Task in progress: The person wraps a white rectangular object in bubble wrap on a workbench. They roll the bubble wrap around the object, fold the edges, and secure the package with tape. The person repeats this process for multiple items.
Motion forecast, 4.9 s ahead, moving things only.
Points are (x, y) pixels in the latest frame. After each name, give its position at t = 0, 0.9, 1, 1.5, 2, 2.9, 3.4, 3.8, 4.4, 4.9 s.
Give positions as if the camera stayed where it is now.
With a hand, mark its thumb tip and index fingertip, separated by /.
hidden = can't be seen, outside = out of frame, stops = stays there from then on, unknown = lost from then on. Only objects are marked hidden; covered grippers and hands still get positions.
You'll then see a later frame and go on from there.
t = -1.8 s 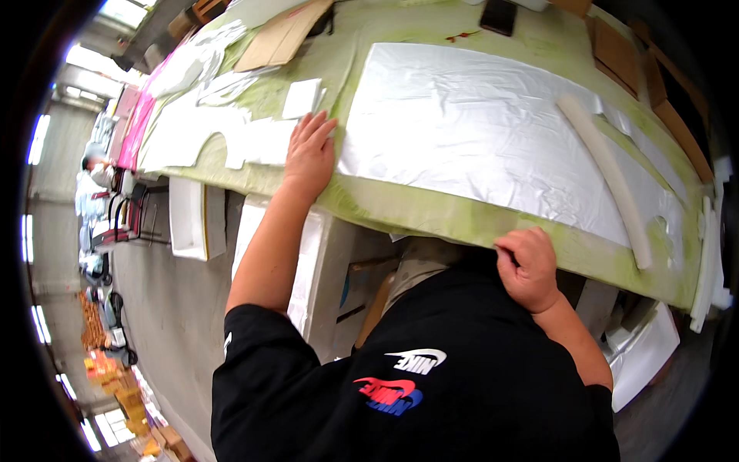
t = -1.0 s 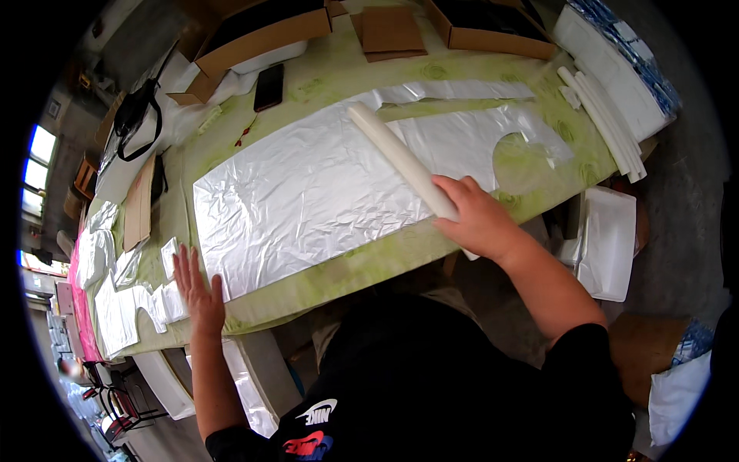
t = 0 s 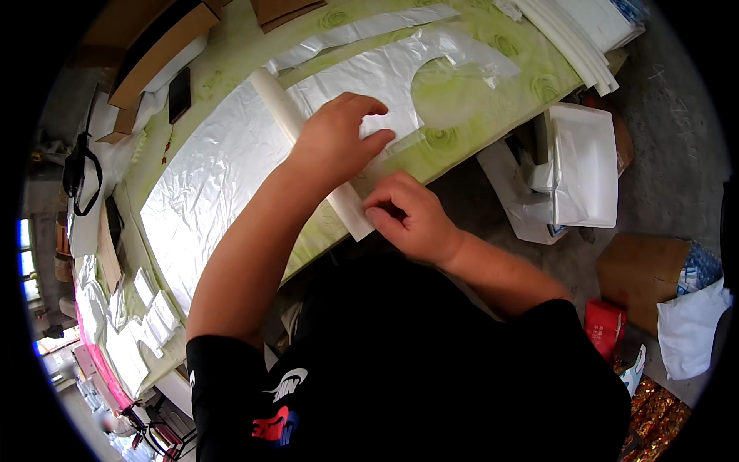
white foam tube: (309, 150) (309, 150) (309, 150) (309, 150) (309, 150) (287, 168) (274, 173) (252, 195) (246, 202) (245, 199)
thin white plastic apron: (275, 156) (274, 150) (276, 147) (276, 147) (291, 159) (262, 170) (257, 166) (251, 177) (253, 187) (249, 177)
left hand: (383, 136)/(375, 113) (381, 115)/(374, 118) (376, 111)/(371, 115) (371, 85)/(364, 91) (247, 92)/(246, 91) (296, 189)/(271, 151) (288, 160)/(287, 136) (275, 203)/(261, 176) (264, 218)/(251, 192) (266, 210)/(253, 184)
right hand: (371, 216)/(373, 205) (390, 145)/(389, 132) (397, 140)/(395, 128) (392, 75)/(379, 40) (414, 62)/(423, 34) (388, 100)/(382, 81) (304, 205)/(289, 197) (272, 158)/(256, 135) (392, 15)/outside (285, 110)/(279, 86)

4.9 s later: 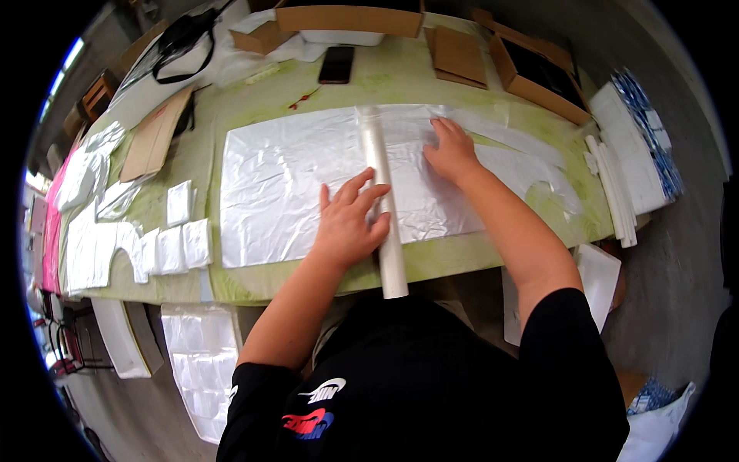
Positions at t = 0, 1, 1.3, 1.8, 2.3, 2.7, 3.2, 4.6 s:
white foam tube: (382, 199) (333, 205) (304, 211) (231, 217) (315, 202) (390, 218) (424, 229) (443, 229)
thin white plastic apron: (341, 179) (317, 193) (296, 187) (231, 198) (304, 166) (377, 196) (406, 201) (415, 255)
left hand: (383, 218)/(384, 190) (327, 196)/(340, 188) (306, 215)/(308, 202) (254, 209)/(220, 176) (318, 178)/(282, 144) (384, 180)/(369, 143) (364, 136)/(361, 131) (405, 296)/(433, 255)
right hand: (422, 149)/(424, 127) (339, 269)/(330, 265) (312, 284)/(301, 283) (348, 306)/(340, 304) (357, 284)/(349, 231) (403, 281)/(396, 228) (446, 293)/(433, 245) (496, 272)/(499, 239)

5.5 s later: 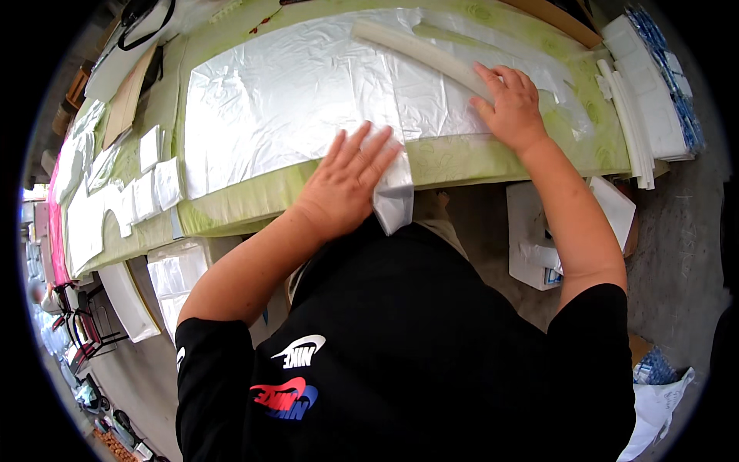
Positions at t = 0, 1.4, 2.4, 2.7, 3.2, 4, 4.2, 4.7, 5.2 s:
white foam tube: (445, 62) (456, 61) (456, 61) (456, 61) (456, 61) (456, 61) (456, 61) (446, 60) (442, 84)
thin white plastic apron: (387, 167) (384, 112) (395, 128) (394, 126) (390, 124) (147, 199) (143, 197) stops
left hand: (363, 192)/(402, 154) (396, 168)/(383, 116) (369, 142)/(363, 142) (381, 136)/(373, 107) (387, 199)/(387, 159) (144, 204)/(146, 196) (136, 192)/(127, 191) (140, 193)/(137, 184) (295, 128)/(299, 104)
right hand: (474, 107)/(475, 75) (397, 136)/(404, 114) (413, 144)/(422, 148) (413, 139)/(422, 143) (406, 128)/(408, 105) (375, 192)/(368, 180) (377, 193)/(371, 181) (489, 114)/(487, 87) (453, 148)/(456, 104)

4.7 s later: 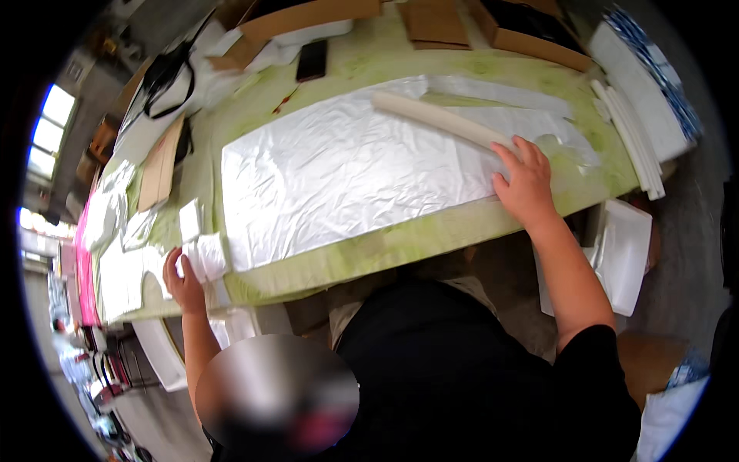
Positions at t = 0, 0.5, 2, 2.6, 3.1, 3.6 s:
white foam tube: (456, 125) (455, 152) (451, 162) stops
thin white plastic apron: (387, 164) (387, 164) (382, 149) (374, 150) (374, 150) (379, 162)
left hand: (182, 258)/(179, 250) (331, 209)/(332, 187) (500, 174)/(495, 163) (499, 156)/(496, 157) (512, 115)/(489, 112) (355, 113)/(345, 103)
right hand: (501, 171)/(495, 145) (472, 210)/(471, 168) (519, 193)/(520, 182) (515, 188)/(514, 178) (513, 143)/(513, 108) (531, 139)/(538, 114)

